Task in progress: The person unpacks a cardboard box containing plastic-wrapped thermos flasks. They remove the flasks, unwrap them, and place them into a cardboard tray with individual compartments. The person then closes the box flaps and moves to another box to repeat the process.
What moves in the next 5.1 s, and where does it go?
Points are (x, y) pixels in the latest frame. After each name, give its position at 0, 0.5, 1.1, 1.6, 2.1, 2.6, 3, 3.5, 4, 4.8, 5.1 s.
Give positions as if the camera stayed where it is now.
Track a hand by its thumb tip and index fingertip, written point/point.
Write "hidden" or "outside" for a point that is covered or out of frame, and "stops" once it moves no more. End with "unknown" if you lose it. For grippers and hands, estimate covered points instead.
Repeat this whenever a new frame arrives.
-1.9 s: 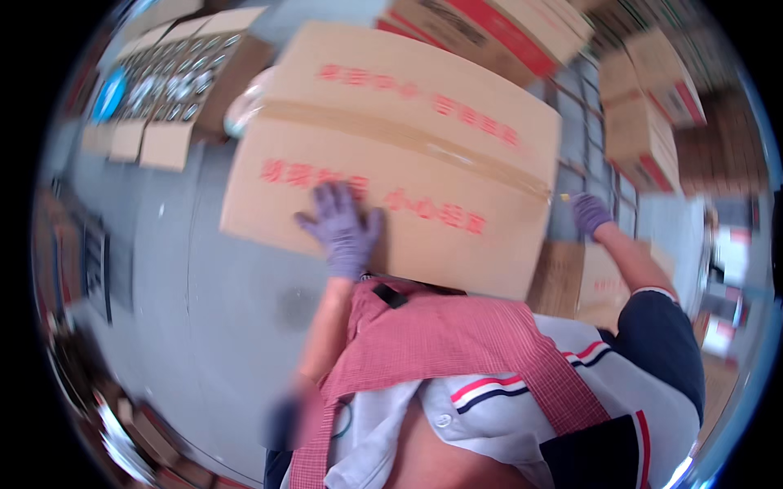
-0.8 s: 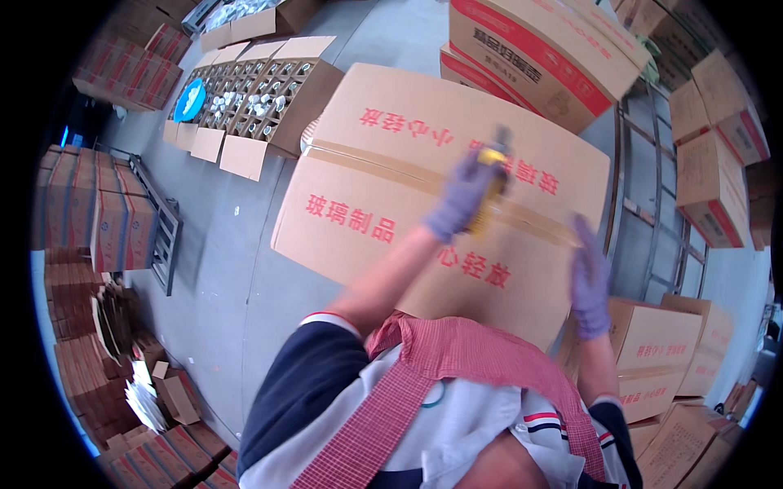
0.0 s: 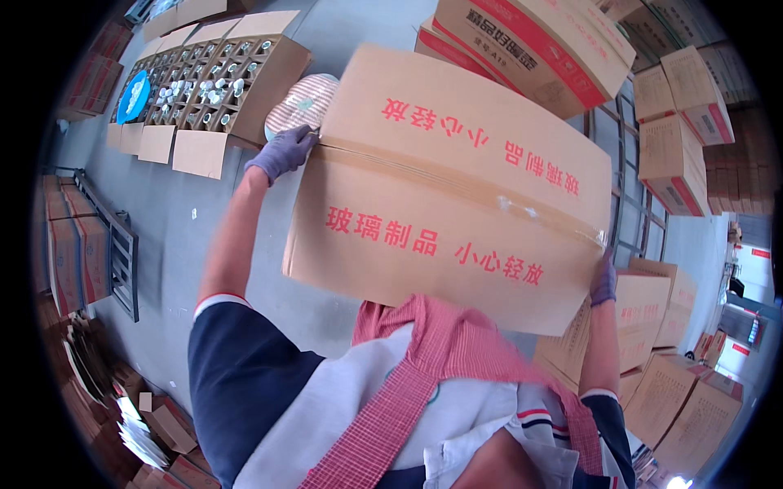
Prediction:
cardboard box of wrapped pink flasks: (453, 189) (475, 197) (529, 218) (554, 236) (491, 237) (561, 306) (555, 344) (482, 278) (489, 240) (484, 197) (500, 224)
yellow utility knife: (311, 133) (402, 83) (539, 196) (492, 213) (471, 349) (441, 348) (373, 413) (427, 357) (457, 248) (519, 185) (435, 346)
left hand: (316, 134)/(309, 145) (406, 94)/(417, 77) (543, 203)/(537, 191) (489, 225)/(484, 210) (484, 369)/(478, 327) (458, 352)/(457, 319) (347, 420)/(348, 410) (436, 351)/(421, 345) (471, 224)/(439, 213) (540, 200)/(494, 167) (424, 329)/(398, 350)
right hand: (609, 248)/(596, 250) (588, 244)/(583, 237) (599, 250)/(596, 241) (651, 274)/(619, 278) (410, 237)/(413, 236) (613, 347)/(596, 313) (550, 422)/(541, 412) (513, 374)/(505, 366) (578, 208)/(583, 179) (623, 89)/(623, 78) (602, 58)/(601, 54)

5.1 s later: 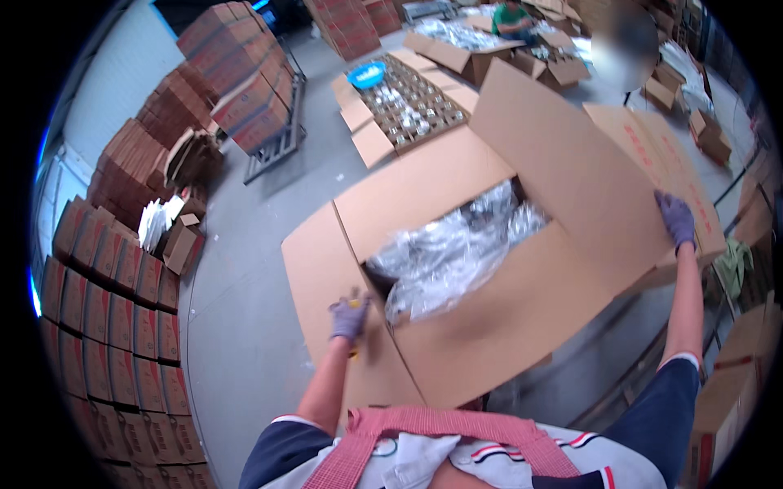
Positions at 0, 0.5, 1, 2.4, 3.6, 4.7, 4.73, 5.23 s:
cardboard box of wrapped pink flasks: (453, 257) (441, 274) (426, 273) (313, 134) (335, 132) (337, 122) (336, 120) (341, 141)
yellow utility knife: (354, 315) (343, 272) hidden hidden (304, 175) (320, 125) (315, 121) (296, 143)
left hand: (358, 291)/(336, 290) (351, 273)/(345, 270) (352, 276)/(337, 268) (259, 210)/(256, 208) (309, 168)/(306, 172) (320, 125)/(323, 119) (316, 120)/(319, 115) (314, 133)/(314, 136)
right hand: (655, 195)/(663, 198) (656, 309)/(664, 318) (541, 317)/(536, 321) (351, 106)/(356, 98) (374, 128)/(380, 128) (365, 183)/(372, 188) (364, 183)/(371, 187) (364, 178)/(370, 180)

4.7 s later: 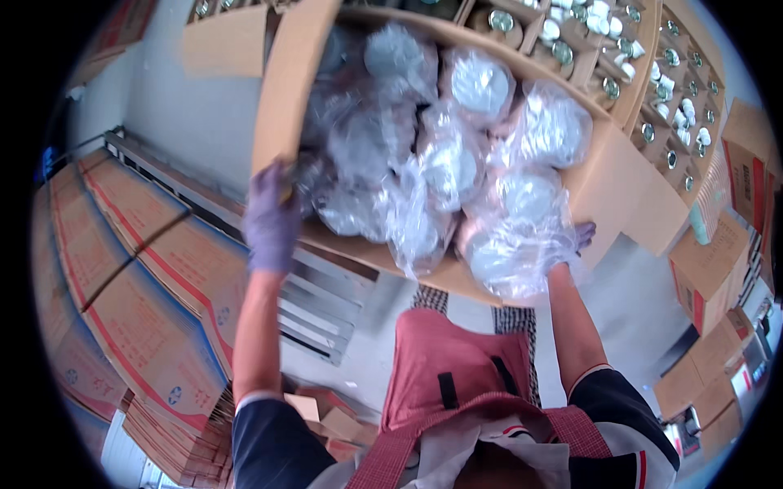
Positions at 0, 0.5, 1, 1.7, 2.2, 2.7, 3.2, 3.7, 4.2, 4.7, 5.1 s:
cardboard box of wrapped pink flasks: (434, 153) (419, 156) (426, 154) (448, 134) stops
yellow utility knife: (289, 196) (240, 216) outside hidden hidden hidden hidden hidden hidden hidden hidden
cardboard box of wrapped blue flasks: (710, 269) (710, 269) (710, 269) (710, 269) (710, 269) (719, 277) (709, 288) (720, 281) (696, 272) (707, 294) (718, 293)
left hand: (285, 184)/(269, 160) (241, 156)/(243, 158) outside (536, 311)/(530, 293) (711, 311)/(708, 296) (735, 252)/(727, 256) (739, 267)/(742, 267) (769, 274)/(769, 267) (742, 276)/(742, 265) (747, 302)/(750, 296) (726, 323)/(734, 313)
right hand: (564, 219)/(589, 226) (567, 216)/(594, 222) (560, 210)/(583, 210) (638, 348)/(631, 343) (685, 360)/(680, 353) (713, 336)/(707, 335) (686, 346)/(682, 354) (685, 311)/(672, 316) (659, 316)/(653, 313) (679, 341)/(675, 339) (705, 346)/(705, 343)

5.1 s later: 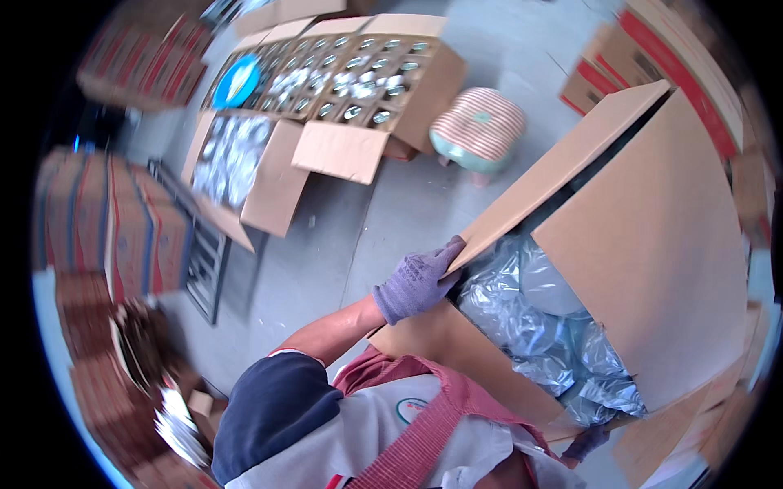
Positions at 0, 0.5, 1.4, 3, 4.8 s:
cardboard box of wrapped blue flasks: (575, 293) (316, 243) (336, 195) (337, 187) hidden
left hand: (458, 272)/(463, 238) (275, 317)/(276, 315) (329, 264)/(317, 270) (250, 211)/(251, 213) (656, 30)/(637, 32)
right hand: (604, 414)/(611, 410) (440, 206)/(471, 200) (364, 171)/(363, 163) (474, 233)/(494, 240) (747, 177)/(751, 168)

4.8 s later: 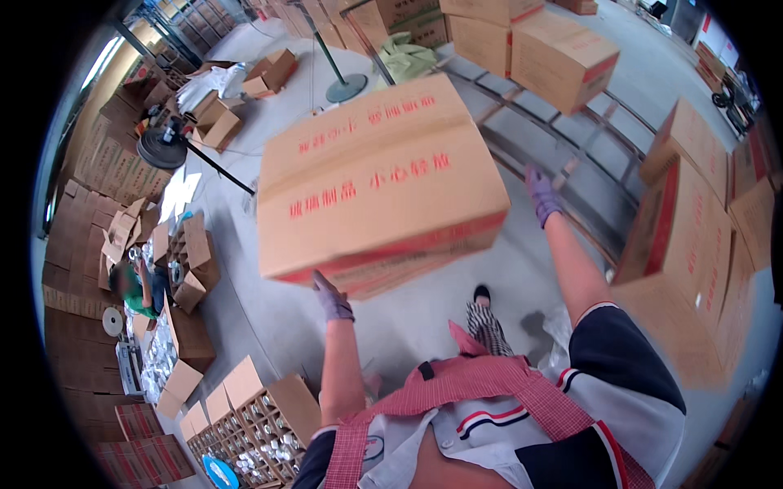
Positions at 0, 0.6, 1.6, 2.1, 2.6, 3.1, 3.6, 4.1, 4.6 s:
cardboard box of wrapped green flasks: (379, 183) (318, 201) (351, 210) (348, 207) (264, 250) (173, 344) (165, 409) (179, 412) (204, 387)
left hand: (314, 271)/(314, 276) (191, 252)/(193, 236) (310, 264)/(301, 291) (309, 267)/(307, 275) (253, 340)/(250, 344) (213, 411)/(217, 413) (220, 459)/(226, 462) (190, 441)/(196, 448) (211, 420)/(217, 429)
right hand: (532, 188)/(526, 170) (366, 352)/(320, 311) (460, 84)/(462, 88) (385, 124)/(397, 120) (307, 154)/(318, 142) (154, 262)/(155, 255) (145, 366)/(143, 363) (177, 374)/(179, 371) (188, 344)/(190, 338)

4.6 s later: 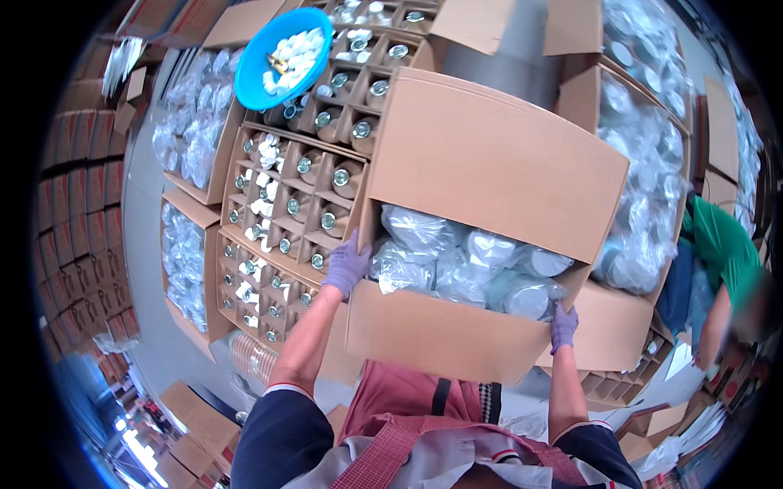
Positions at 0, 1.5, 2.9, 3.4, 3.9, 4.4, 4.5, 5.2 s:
cardboard box of wrapped green flasks: (477, 238) (434, 238) hidden hidden hidden hidden hidden hidden
cardboard box of wrapped grey flasks: hidden hidden (341, 450) (326, 452) (338, 447) (351, 431) (352, 429) (328, 440)
left hand: (369, 247)/(353, 227) (384, 299)/(382, 297) (352, 462)/(361, 449) (310, 448)/(309, 439) outside (415, 476)/(421, 474) (402, 471)/(407, 466) outside/(356, 488)
right hand: (557, 301)/(563, 301) (490, 319)/(476, 317) (303, 425)/(306, 416) (291, 468)/(289, 469) (300, 442)/(287, 439) (302, 433)/(300, 425) (302, 433)/(301, 426) (287, 438)/(287, 431)

